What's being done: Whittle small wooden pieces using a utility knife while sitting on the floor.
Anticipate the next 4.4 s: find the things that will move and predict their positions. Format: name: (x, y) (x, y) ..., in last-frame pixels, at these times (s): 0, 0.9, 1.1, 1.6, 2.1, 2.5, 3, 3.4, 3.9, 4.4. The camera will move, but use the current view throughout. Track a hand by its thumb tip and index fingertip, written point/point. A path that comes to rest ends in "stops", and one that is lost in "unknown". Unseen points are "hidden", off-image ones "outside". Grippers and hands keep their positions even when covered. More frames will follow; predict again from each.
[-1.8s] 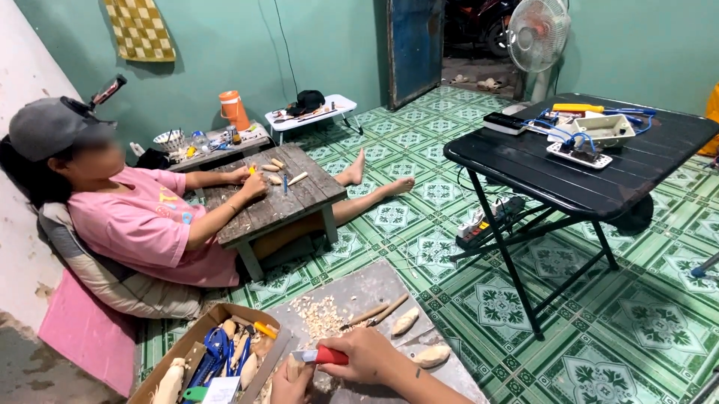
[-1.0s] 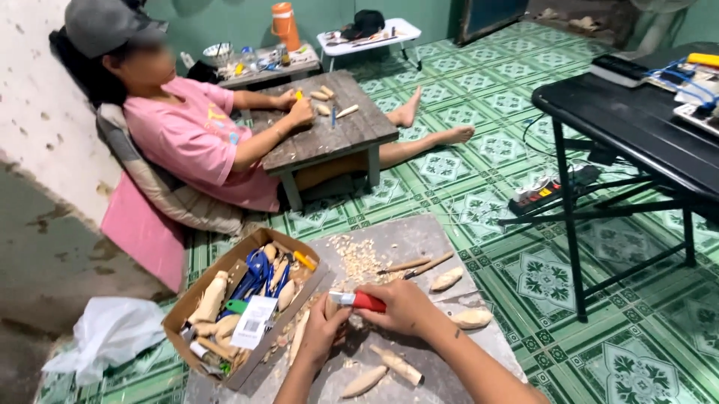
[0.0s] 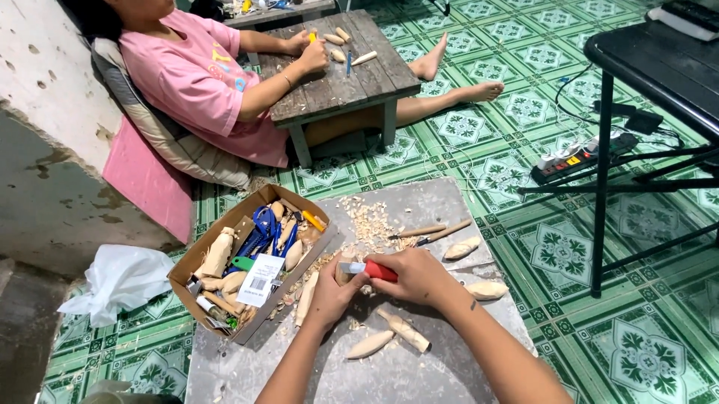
red-handled utility knife: (372, 269) (375, 255) (374, 260) (372, 271) (371, 269) (372, 266) (375, 256) (373, 264) (371, 270) (373, 253)
left hand: (372, 272)/(359, 270) (365, 262)/(351, 275) (365, 261)/(354, 262) (369, 272)/(359, 264) (372, 271)/(358, 268) (366, 266)/(352, 264) (363, 258)/(353, 271) (362, 267)/(357, 264) (373, 274)/(357, 274) (368, 262)/(352, 274)
right hand: (374, 284)/(369, 265) (375, 270)/(370, 247) (376, 272)/(371, 250) (376, 284)/(368, 263) (374, 282)/(369, 260) (375, 278)/(370, 258) (374, 269)/(373, 245) (373, 277)/(370, 255) (373, 283)/(368, 260) (371, 270)/(370, 247)

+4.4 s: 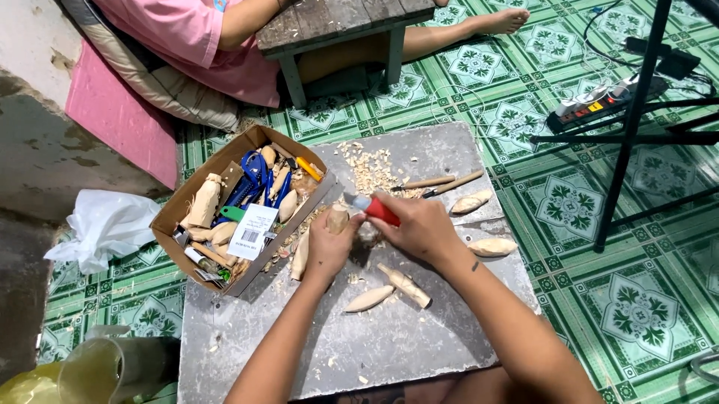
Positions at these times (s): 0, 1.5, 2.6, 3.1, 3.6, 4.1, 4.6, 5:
red-handled utility knife: (375, 208) (380, 209) (373, 219) (373, 215) (374, 225) (374, 212) (374, 219) (374, 225)
left hand: (369, 217)/(352, 229) (362, 224)/(355, 208) (371, 224)/(358, 220) (364, 215)/(353, 217) (372, 229)/(357, 224) (372, 216)/(355, 229) (369, 220)/(354, 218) (374, 227)/(363, 221)
right hand: (373, 226)/(372, 201) (379, 223)/(376, 201) (374, 234)/(371, 210) (373, 229)/(370, 204) (376, 240)/(369, 215) (376, 227)/(374, 203) (374, 233)/(370, 209) (376, 240)/(368, 216)

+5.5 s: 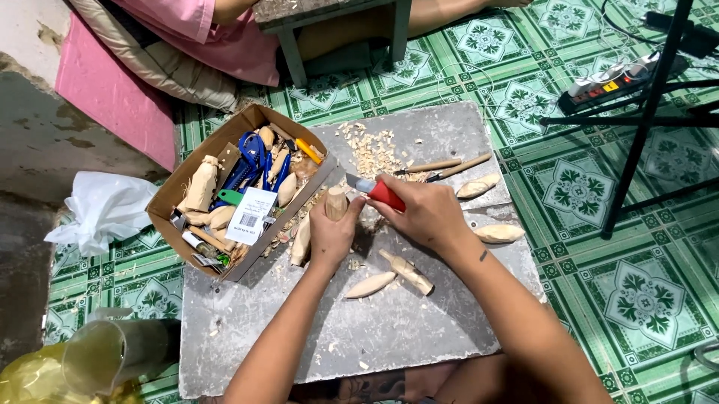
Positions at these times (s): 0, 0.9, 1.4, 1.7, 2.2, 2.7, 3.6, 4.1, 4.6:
red-handled utility knife: (379, 191) (379, 200) (379, 199) (379, 200) (379, 199) (379, 200) (380, 195) (379, 198) (377, 207)
small brown wooden piece: (336, 203) (347, 218) (348, 217) (349, 218) (349, 217) (347, 216) (345, 207) stops
left hand: (362, 201)/(348, 214) (344, 195)/(357, 211) (340, 193)/(359, 210) (345, 195)/(360, 210) (342, 194)/(359, 209) (337, 194)/(359, 208) (353, 200)/(357, 197) (349, 199)/(356, 203) (380, 217)/(362, 209)
right hand: (378, 209)/(378, 183) (377, 214)/(374, 192) (377, 215)/(375, 195) (378, 215)/(376, 194) (379, 216)/(376, 195) (381, 215)/(377, 194) (381, 211)/(377, 189) (380, 213)/(375, 190) (380, 224)/(374, 202)

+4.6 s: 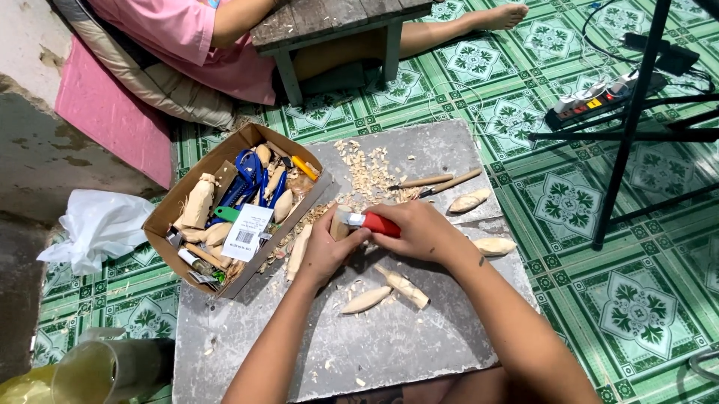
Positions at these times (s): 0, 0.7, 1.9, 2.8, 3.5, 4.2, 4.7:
left hand: (374, 231)/(357, 223) (372, 231)/(358, 225) (369, 224)/(356, 217) (355, 213)/(346, 224) (352, 218)/(351, 221) (356, 227)/(349, 223) (367, 229)/(354, 228)
right hand: (374, 238)/(368, 216) (370, 242)/(367, 223) (371, 236)/(365, 211) (373, 224)/(370, 198) (375, 222)/(370, 198) (373, 235)/(368, 215) (370, 240)/(366, 218)

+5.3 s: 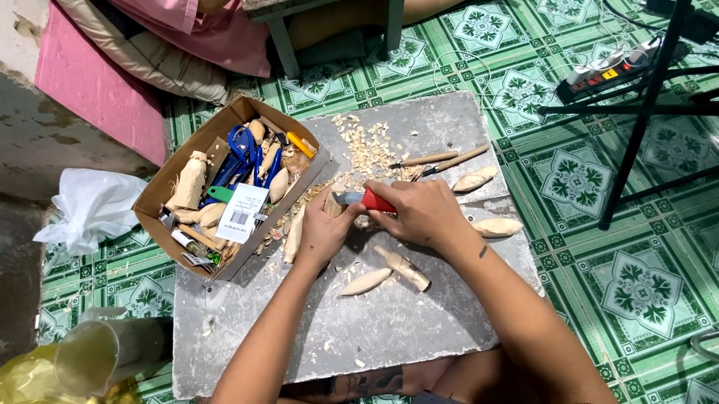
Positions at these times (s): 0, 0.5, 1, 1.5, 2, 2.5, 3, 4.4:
right hand: (374, 214)/(367, 188) (370, 210)/(366, 186) (374, 222)/(366, 198) (375, 218)/(373, 193) (376, 204)/(376, 178) (375, 211)/(371, 188) (374, 223)/(368, 200) (377, 204)/(377, 177)

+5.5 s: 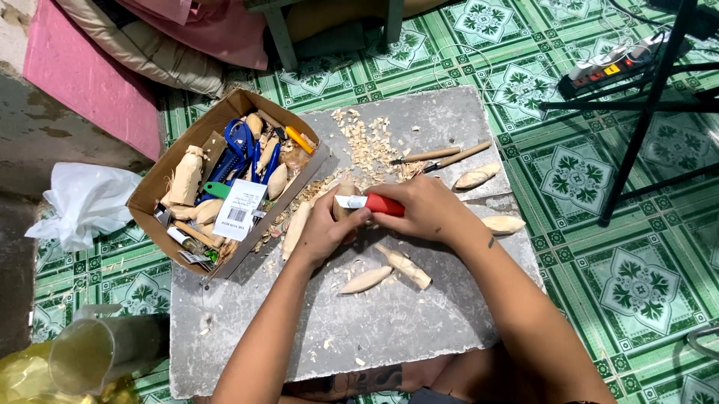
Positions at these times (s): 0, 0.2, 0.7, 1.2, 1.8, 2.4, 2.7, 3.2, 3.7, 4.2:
red-handled utility knife: (374, 202) (374, 204) (373, 203) (379, 187) (374, 204) (380, 188) (375, 201) (378, 198) (373, 189) (376, 195)
small brown wooden piece: (343, 202) (343, 200) (337, 205) (335, 198) (342, 201) (336, 201) (342, 201) (339, 202) (327, 192) (336, 200)
left hand: (368, 208)/(357, 204) (372, 206)/(357, 205) (379, 208)/(356, 208) (369, 197)/(345, 211) (375, 211)/(356, 207) (366, 197)/(347, 209) (373, 206)/(356, 203) (376, 203)/(352, 206) (350, 187)/(340, 198) (364, 204)/(353, 197)
right hand: (374, 219)/(370, 197) (375, 220)/(368, 199) (375, 217)/(369, 194) (379, 204)/(378, 176) (377, 220)/(370, 194) (376, 205)/(376, 178) (376, 217)/(372, 193) (377, 214)/(371, 189) (372, 205)/(371, 178) (376, 211)/(370, 187)

